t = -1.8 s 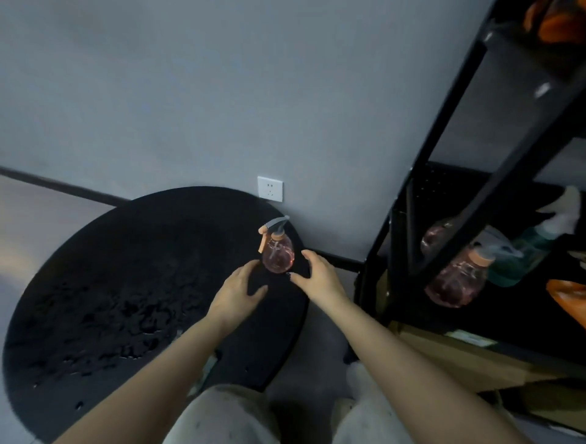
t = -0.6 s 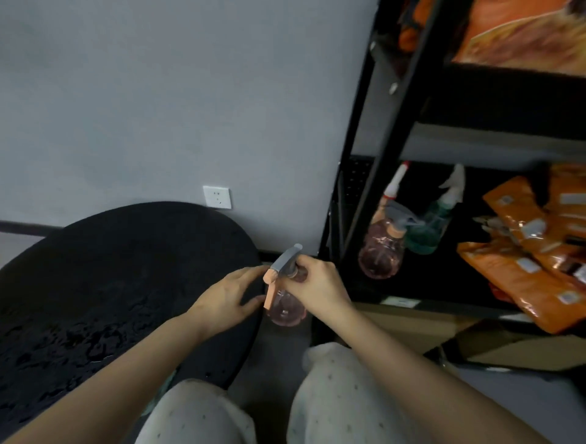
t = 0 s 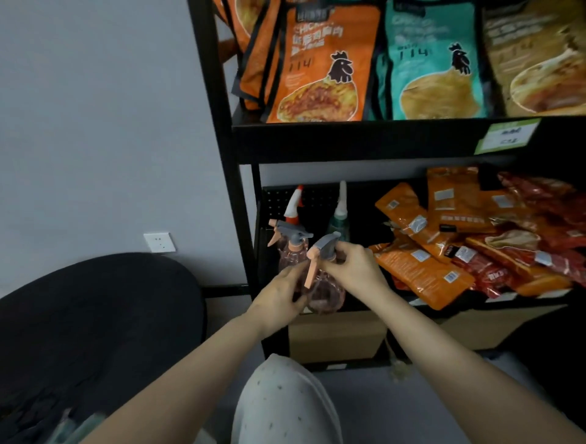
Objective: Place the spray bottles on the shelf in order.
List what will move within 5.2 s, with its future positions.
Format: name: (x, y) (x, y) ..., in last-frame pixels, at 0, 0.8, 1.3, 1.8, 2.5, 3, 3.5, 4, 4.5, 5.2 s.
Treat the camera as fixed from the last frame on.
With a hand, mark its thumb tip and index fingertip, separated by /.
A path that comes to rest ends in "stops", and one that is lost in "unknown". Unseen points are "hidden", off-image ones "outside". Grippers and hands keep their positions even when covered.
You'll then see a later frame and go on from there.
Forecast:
pink spray bottle with grey and peach trigger: (324, 281) (348, 258) (347, 258) (347, 259) (347, 259) (347, 259) (347, 259) (351, 258) (347, 262) (340, 269)
pink spray bottle with grey and peach trigger: (292, 253) (292, 253) (296, 260) (295, 258) (297, 267) (299, 272) stops
left hand: (309, 295)/(311, 258) (335, 271)/(338, 242) (293, 283)/(299, 263) (293, 272)/(293, 250) (289, 283)/(286, 255) (300, 295)/(289, 270) (323, 325)/(321, 293) (345, 271)/(339, 247) (342, 281)/(337, 253) (336, 290)/(325, 259)
right hand: (313, 259)/(318, 258) (343, 240)/(347, 239) (344, 269)/(348, 258) (299, 274)/(306, 252) (308, 278)/(309, 257) (305, 278)/(304, 258) (341, 286)/(337, 272) (361, 269)/(363, 249) (359, 257)/(355, 247) (350, 264)/(345, 253)

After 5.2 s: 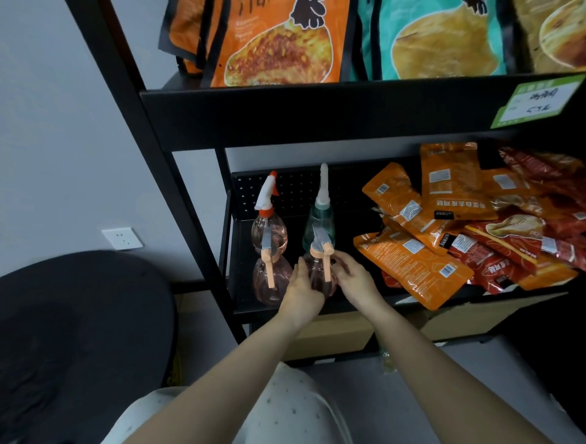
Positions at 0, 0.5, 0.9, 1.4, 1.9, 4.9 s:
green spray bottle with white trigger: (320, 221) (320, 221) (320, 221) (320, 221) (320, 221) (304, 226)
left hand: (317, 296)/(305, 258) (277, 201)/(286, 178) (265, 201)/(269, 169) (256, 194)/(266, 181) (266, 197)/(270, 197) (308, 186)/(312, 182)
right hand: (333, 262)/(327, 249) (335, 239)/(329, 228) (312, 205)/(305, 194) (281, 201)/(279, 179) (283, 212)/(270, 211) (308, 234)/(313, 215)

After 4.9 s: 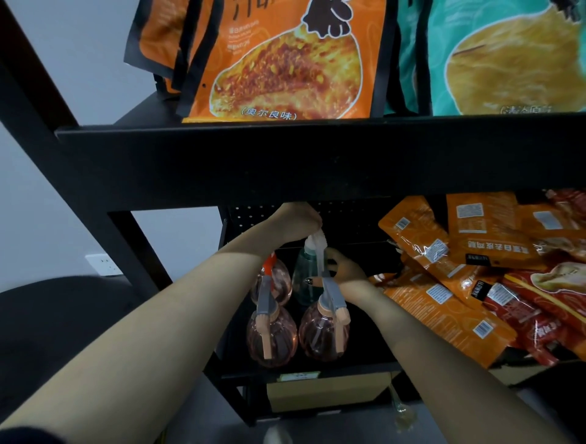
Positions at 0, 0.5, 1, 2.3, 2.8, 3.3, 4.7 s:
left hand: (315, 220)/(321, 218) (313, 221)/(314, 232) (307, 219)/(307, 209) outside outside outside outside

